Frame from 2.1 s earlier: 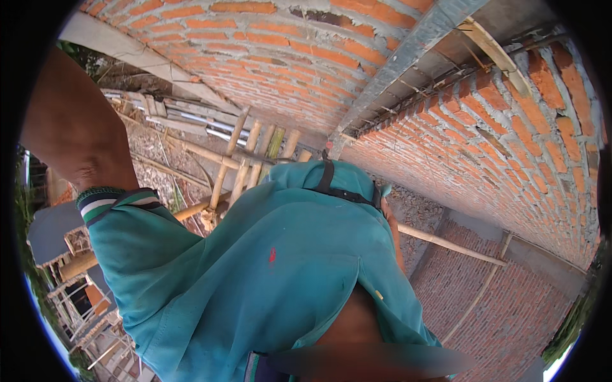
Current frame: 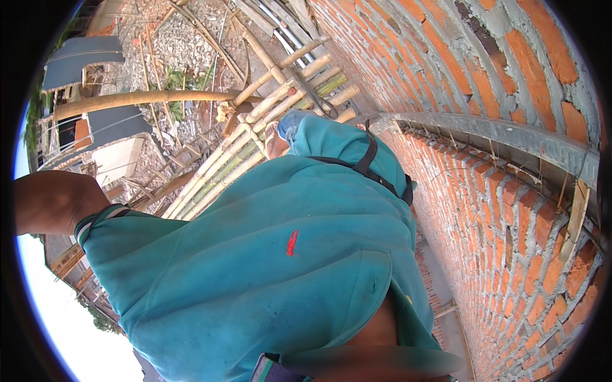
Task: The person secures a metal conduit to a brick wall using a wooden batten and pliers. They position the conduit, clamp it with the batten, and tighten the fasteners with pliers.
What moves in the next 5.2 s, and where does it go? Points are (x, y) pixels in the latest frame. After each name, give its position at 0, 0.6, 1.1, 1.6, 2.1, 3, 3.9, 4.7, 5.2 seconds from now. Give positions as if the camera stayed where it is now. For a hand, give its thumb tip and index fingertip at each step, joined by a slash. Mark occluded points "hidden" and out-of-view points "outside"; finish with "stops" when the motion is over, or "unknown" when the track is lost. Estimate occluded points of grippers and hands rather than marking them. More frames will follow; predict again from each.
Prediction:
long galvanized metal channel: (507, 136) (507, 136) (507, 136) (507, 136) (507, 136) (507, 136) (507, 136) hidden (599, 168)
right hand: (282, 145)/(288, 133) (283, 149)/(290, 138) (316, 133)/(318, 131) (394, 193)/(384, 184) (398, 191)/(384, 184) (518, 172)/(546, 166) (525, 149)/(555, 160) (513, 134)/(551, 153) (532, 156)/(556, 177)

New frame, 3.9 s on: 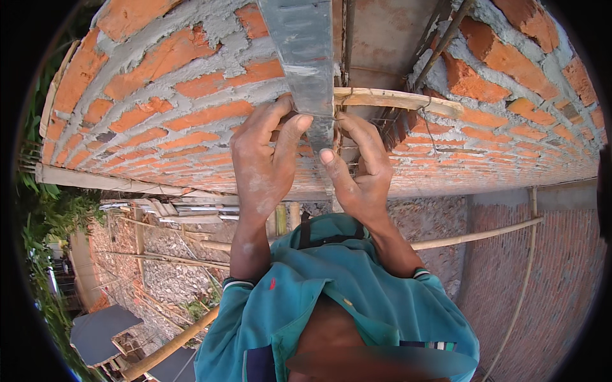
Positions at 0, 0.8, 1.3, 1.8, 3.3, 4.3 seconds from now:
long galvanized metal channel: (312, 86) (313, 90) (306, 96) stops
right hand: (323, 154)/(344, 114) (312, 159)/(335, 119) (329, 151)/(360, 116) (421, 151)/(396, 163) (327, 124)/(334, 117) (338, 119)/(340, 105)

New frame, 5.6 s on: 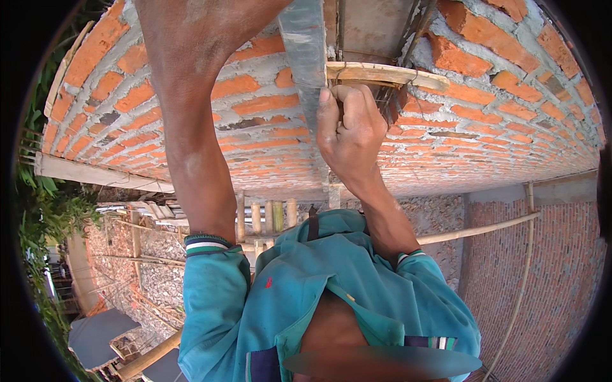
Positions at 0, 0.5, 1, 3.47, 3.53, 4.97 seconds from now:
long galvanized metal channel: (309, 69) (310, 72) (308, 72) (304, 129) (305, 127) (309, 100)
left hand: outside outside outside (246, 158)/(226, 134) (243, 157)/(224, 131) (245, 61)/(234, 30)
right hand: (319, 97)/(331, 95) (316, 105)/(332, 83) (323, 94)/(335, 93) (358, 184)/(361, 180) (357, 186)/(359, 182) (371, 241)/(382, 239)

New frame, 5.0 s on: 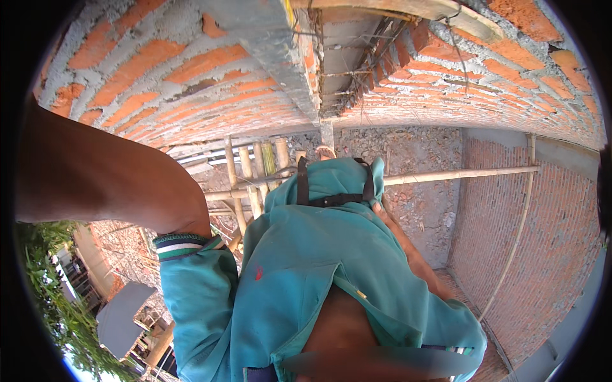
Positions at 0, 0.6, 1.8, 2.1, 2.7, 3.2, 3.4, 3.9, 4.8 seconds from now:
long galvanized metal channel: (273, 43) outside outside outside outside outside outside outside outside
right hand: (370, 199)/(381, 191) (358, 193)/(370, 183) (362, 198)/(370, 187) (365, 196)/(367, 185) (367, 184)/(369, 181) (368, 182)/(367, 181) (370, 182)/(361, 187) (369, 182)/(359, 188) (365, 187)/(370, 178)

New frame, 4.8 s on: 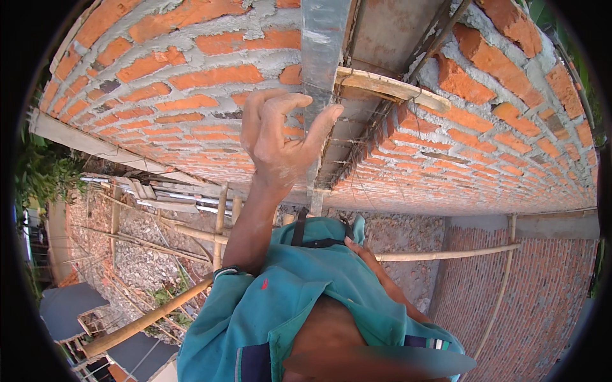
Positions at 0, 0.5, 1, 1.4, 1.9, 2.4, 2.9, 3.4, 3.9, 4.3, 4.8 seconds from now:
thin tie wire: (319, 97) (322, 92) (325, 93) (338, 98) (334, 101) (340, 97) (334, 94) (320, 110) (346, 90) (335, 95) (330, 98)
left hand: (333, 108)/(312, 89) (308, 98)/(303, 86) (321, 97)/(311, 89) (335, 103)/(324, 97) (329, 110)/(334, 103) (336, 99)/(335, 105) (327, 100)/(327, 107) (303, 86)/(289, 81) (279, 46)/(277, 50) (292, 23)/(291, 28) (295, 19)/(290, 15)
right hand: (346, 240)/(351, 238) (327, 119)/(342, 101) (326, 113)/(333, 102) (339, 113)/(343, 97) (350, 121)/(343, 101) (338, 112)/(344, 95) (345, 105)/(354, 91) (320, 120)/(332, 105) (351, 98)/(348, 104) (338, 103)/(338, 107) (334, 105)/(334, 103)

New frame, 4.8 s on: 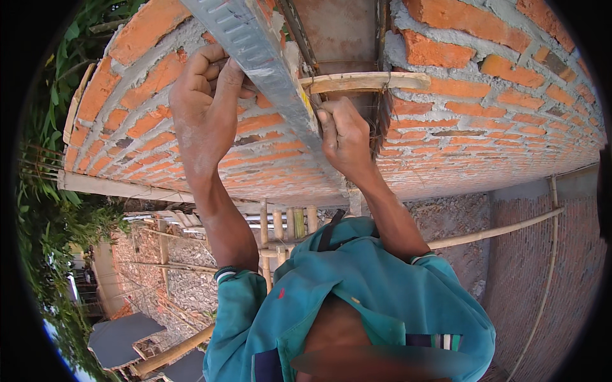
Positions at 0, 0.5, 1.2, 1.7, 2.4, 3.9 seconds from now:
long galvanized metal channel: (279, 84) (249, 77) (233, 89) (240, 83) (251, 83) (252, 59)
thin tie wire: (315, 107) (310, 107) (306, 109) (331, 120) hidden hidden
left hand: (239, 56)/(240, 50) (284, 71)/(242, 59) (280, 84)/(226, 66) (282, 78)/(233, 62) (278, 73)/(250, 57) (289, 80)/(242, 57)
right hand: (322, 112)/(321, 110) (315, 119)/(320, 116) (307, 122)/(317, 128) (319, 136)/(327, 142) (330, 152)/(336, 159) unknown

